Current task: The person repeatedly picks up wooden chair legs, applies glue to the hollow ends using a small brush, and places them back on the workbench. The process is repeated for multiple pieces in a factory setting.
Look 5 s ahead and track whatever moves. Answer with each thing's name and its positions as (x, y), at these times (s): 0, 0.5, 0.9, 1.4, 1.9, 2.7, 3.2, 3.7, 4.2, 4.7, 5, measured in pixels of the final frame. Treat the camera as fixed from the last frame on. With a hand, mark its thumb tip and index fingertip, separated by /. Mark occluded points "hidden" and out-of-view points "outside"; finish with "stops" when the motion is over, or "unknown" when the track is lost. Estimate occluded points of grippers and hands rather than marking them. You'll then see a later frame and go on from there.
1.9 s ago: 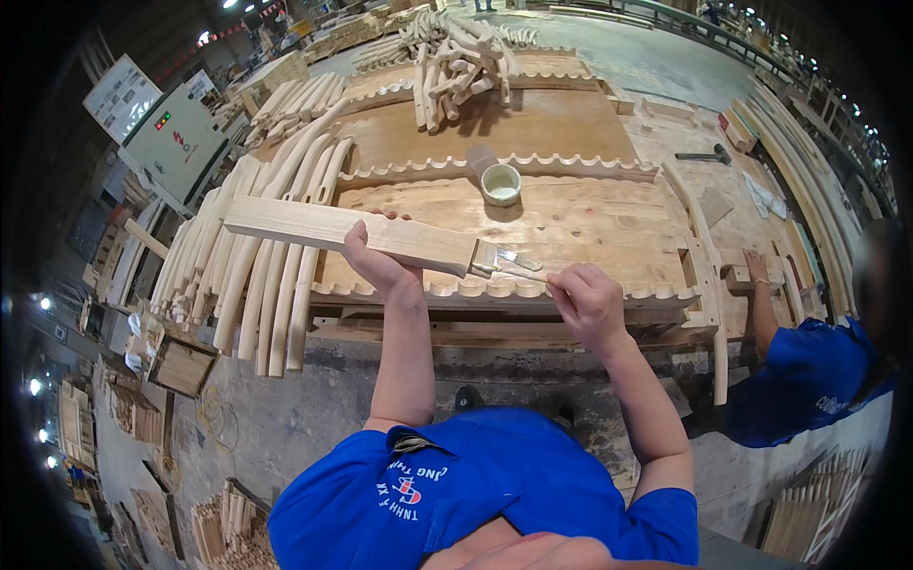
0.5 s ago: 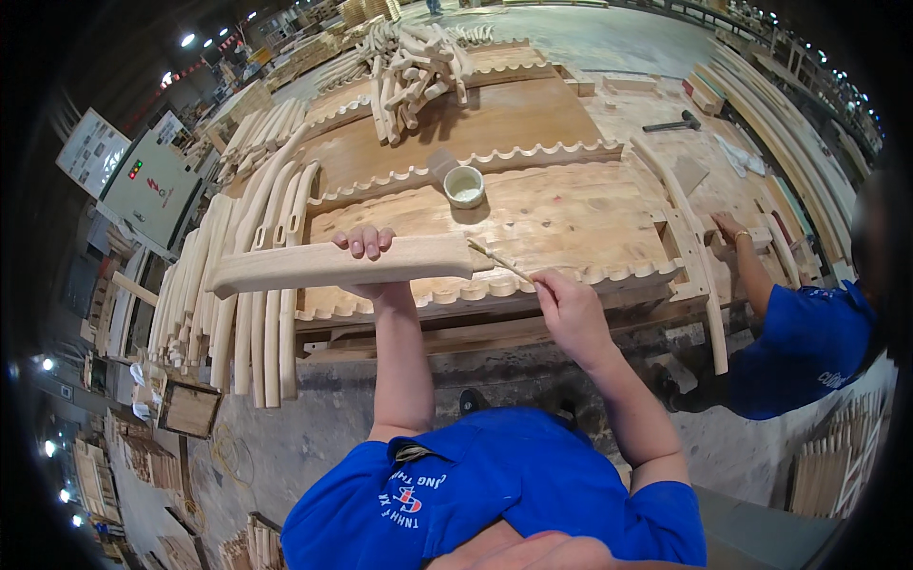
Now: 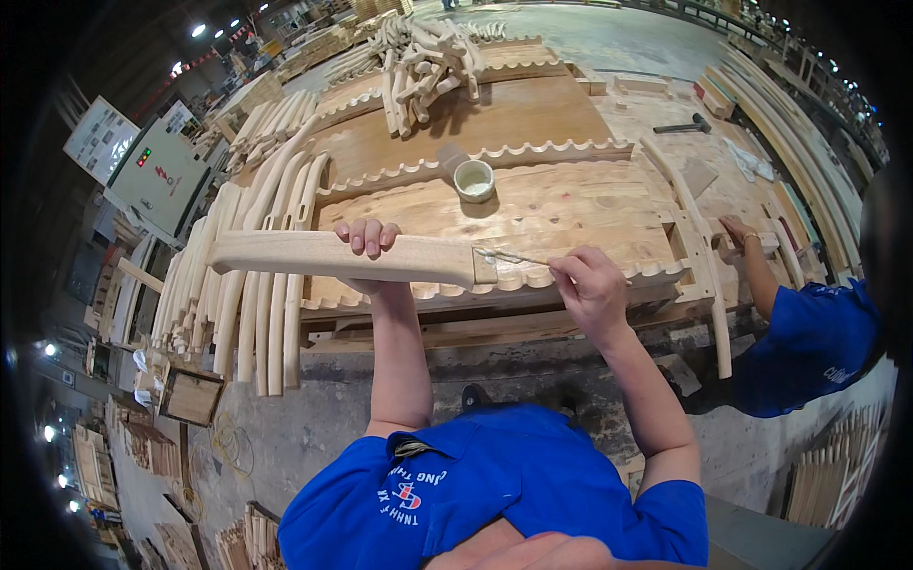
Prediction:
flat wooden rail with tenon ends: (351, 256) (346, 257) (369, 247) (366, 243) (316, 205) (411, 237) (413, 251) (402, 226) (379, 227) (384, 236) (391, 237)
thin glue brush stick: (539, 262) (545, 282) (519, 259) (501, 265) (544, 255) (593, 202) (594, 216) (615, 228) (591, 236) (588, 245) (590, 249)
left hand: (330, 237)/(341, 233) (324, 238)/(336, 236) (330, 227)/(334, 237) (332, 225)/(335, 237) (285, 212)/(338, 193) (400, 265)/(353, 256) (397, 276)/(364, 262) (383, 253)/(353, 220) (352, 230)/(364, 212) (354, 236)/(367, 223) (355, 238)/(370, 222)
right hand: (558, 271)/(557, 266) (561, 286)/(558, 283) (531, 273)/(524, 266) (513, 280)/(506, 276) (553, 270)/(545, 269) (598, 203)/(607, 205) (596, 220)/(603, 218) (628, 236)/(627, 230) (611, 244)/(607, 236) (601, 254)/(603, 251) (606, 259)/(605, 255)

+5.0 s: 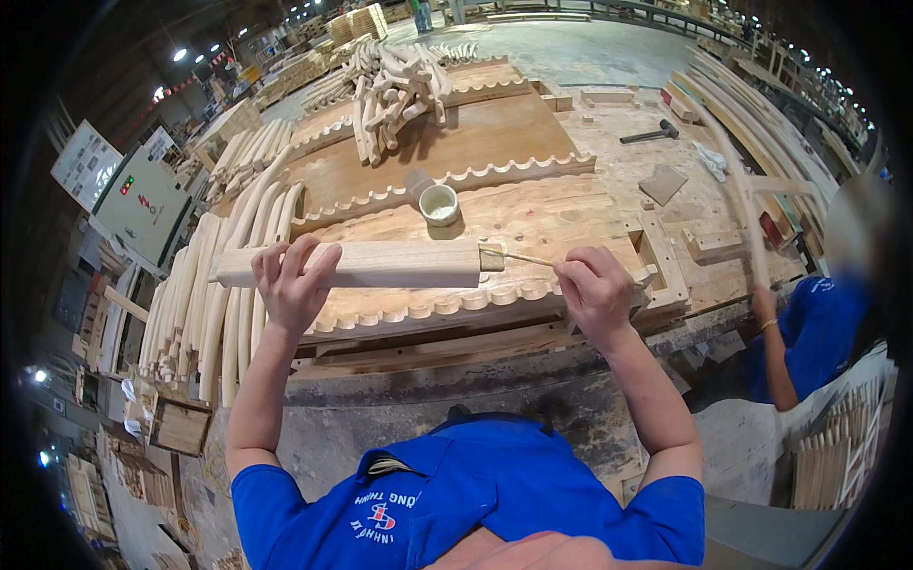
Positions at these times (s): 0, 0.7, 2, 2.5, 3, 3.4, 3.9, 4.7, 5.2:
flat wooden rail with tenon ends: (357, 264) (411, 232) (656, 268) (638, 237) stops
thin glue brush stick: (548, 264) (614, 259) (695, 506) (656, 302) (468, 188) (466, 222) (462, 220) (468, 241) (475, 216)
left hand: (324, 266)/(336, 250) (374, 236)/(387, 214) (661, 268)/(660, 260) (420, 157)/(416, 155) (438, 190)/(441, 191) (432, 185)/(433, 180) (432, 189)/(437, 181) (430, 188)/(431, 186) (362, 185)/(356, 187)
right hand: (565, 271)/(563, 268) (621, 268)/(624, 265) (691, 503)/(700, 498) (660, 313)/(659, 299) (483, 186)/(481, 187) (477, 227)/(474, 228) (476, 225)/(472, 224) (471, 245)/(469, 250) (484, 224)/(488, 223)

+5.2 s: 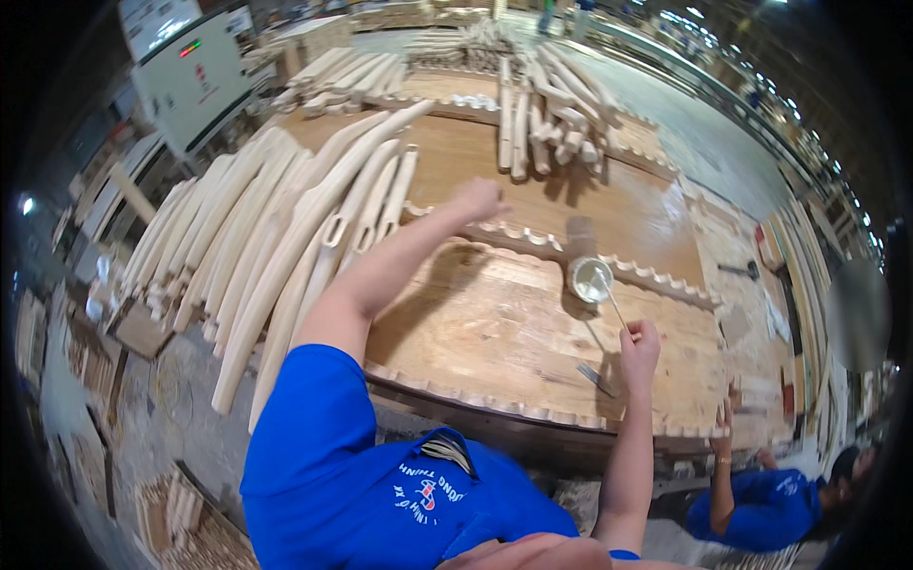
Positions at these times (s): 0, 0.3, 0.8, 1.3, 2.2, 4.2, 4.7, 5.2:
thin glue brush stick: (621, 316) (610, 320) (611, 312) (626, 294) (569, 338) (554, 327) (571, 355) (594, 353)
long curved wooden chair leg with a middle slot: (310, 217) (300, 210) (297, 251) (507, 335) (512, 359) stops
left hand: (510, 209)/(495, 203) (305, 227)/(293, 198) (298, 287)/(271, 259) (477, 376)/(487, 380) (475, 403)/(504, 425) (491, 405)/(509, 430) (489, 401)/(509, 426) (480, 399)/(502, 425)
right hand: (627, 330)/(629, 330) (613, 329)/(615, 331) (613, 320)/(615, 320) (627, 305)/(629, 305) (579, 343)/(580, 340) (561, 339)/(566, 340) (588, 349)/(585, 354) (606, 360)/(604, 356)

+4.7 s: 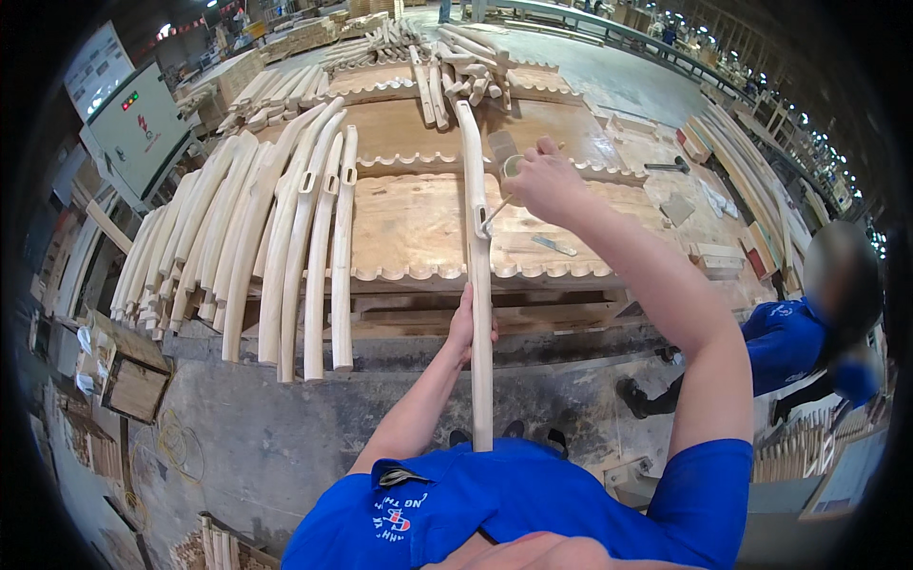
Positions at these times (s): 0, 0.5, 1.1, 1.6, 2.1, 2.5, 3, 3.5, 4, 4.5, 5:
thin glue brush stick: (511, 197) (535, 208) (525, 222) (528, 223) (531, 241) (531, 244) (530, 223) (523, 216) (517, 219) (519, 239) (689, 277)
long curved wooden chair leg with a middle slot: (479, 225) (487, 224) (507, 223) (510, 225) (507, 228) (506, 229) (503, 231) (500, 229) (499, 228) (515, 221) (697, 198)
left hand: (466, 282)/(492, 305) (459, 283)/(486, 306) (454, 282)/(483, 306) (456, 282)/(484, 305) (454, 282)/(483, 306) (457, 281)/(484, 305) (457, 292)/(482, 316) (456, 339)/(480, 361) (481, 359)/(480, 364) (495, 363)/(483, 356) (634, 316)/(621, 311)
right hand: (521, 186)/(522, 195) (546, 209)/(545, 209) (529, 229)/(529, 226) (530, 229)/(532, 226) (535, 245)/(537, 243) (535, 249)/(537, 246) (535, 229)/(536, 225) (526, 223)/(528, 219) (524, 223)/(524, 222) (526, 237)/(521, 245) (686, 294)/(680, 287)

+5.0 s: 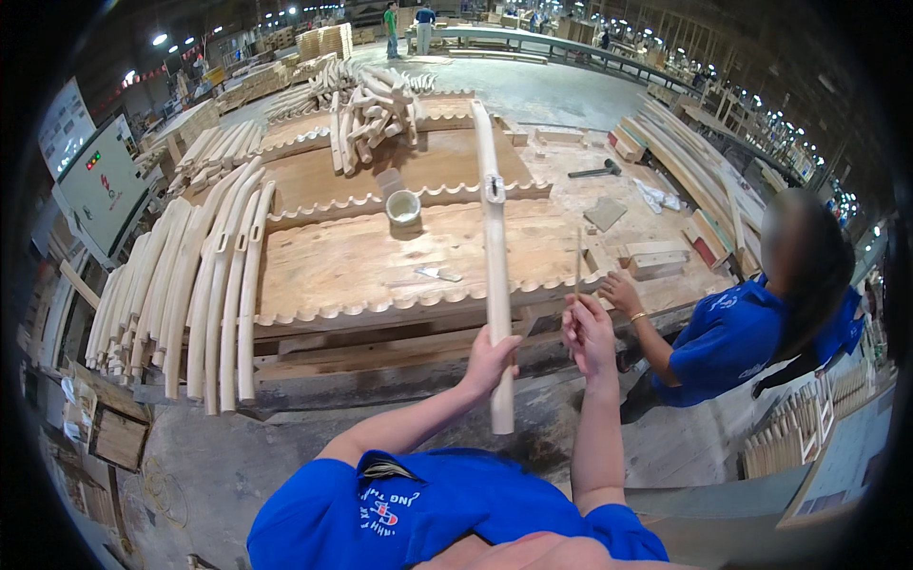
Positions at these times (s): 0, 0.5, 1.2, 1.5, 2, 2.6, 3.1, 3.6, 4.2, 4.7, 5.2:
thin glue brush stick: (578, 285) (650, 301) (546, 266) (459, 229) (441, 218) (449, 239) (450, 243) (442, 260) (446, 233) (451, 231) (455, 222)
round glue cup with a flat tab: (404, 208) (404, 208) (404, 208) (397, 209) (417, 223) (416, 223) (414, 220) (412, 218) (401, 212) stops
long curved wooden chair leg with a middle slot: (494, 199) (572, 209) (585, 230) stops
left hand: (518, 336)/(507, 332) (610, 289)/(598, 295) (362, 207)/(364, 209) (382, 195)/(387, 202) (410, 202)/(413, 200) (409, 204)/(414, 201) (406, 204)/(410, 200) (402, 204)/(405, 201) (387, 204)/(390, 216) (187, 247)/(179, 245) (165, 303)/(154, 302)
right hand: (576, 304)/(569, 298) (650, 315)/(643, 312) (557, 272)/(551, 266) (478, 234)/(470, 228) (452, 218)/(448, 219) (463, 241)/(457, 241) (461, 247)/(456, 245) (448, 261)/(441, 262) (452, 239)/(452, 234) (456, 236)/(458, 234) (461, 228)/(463, 227)

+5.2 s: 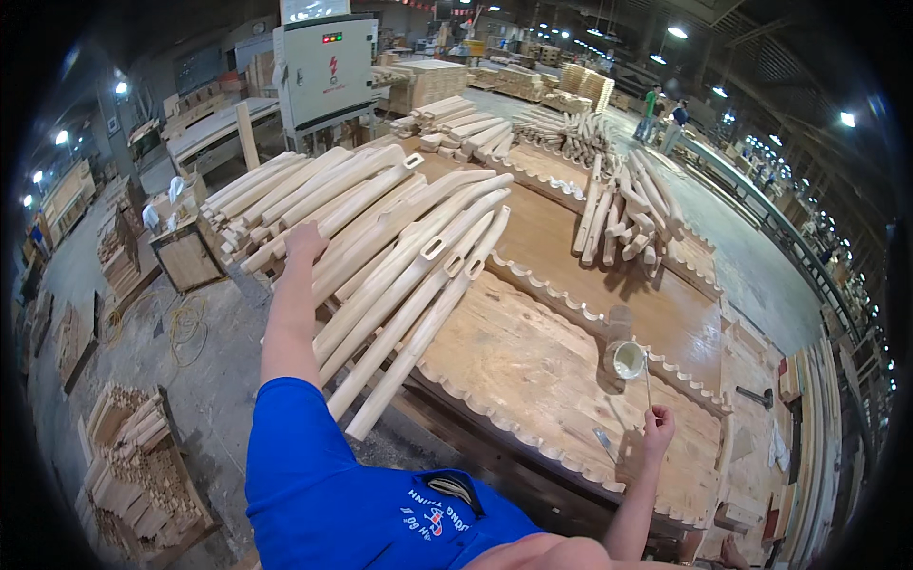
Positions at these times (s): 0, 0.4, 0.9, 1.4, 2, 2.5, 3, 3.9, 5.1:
thin glue brush stick: (649, 399) (641, 392) (654, 391) (648, 388) (636, 407) (638, 390) (633, 406) (631, 410) (639, 386)
short wooden chair leg with an end slot: (340, 214) (364, 189) (522, 394) (532, 441) (535, 458) stops
left hand: (326, 240)/(315, 226) (348, 218)/(348, 228) (503, 395)/(519, 415) (511, 510)/(508, 472) (500, 523)/(497, 477) stops
right hand: (649, 409)/(651, 408) (644, 400)/(642, 400) (654, 402)/(650, 399) (651, 396)/(651, 393) (645, 414)/(638, 412) (640, 395)/(641, 394) (636, 409)/(638, 408) (633, 416)/(636, 415) (639, 394)/(640, 394)

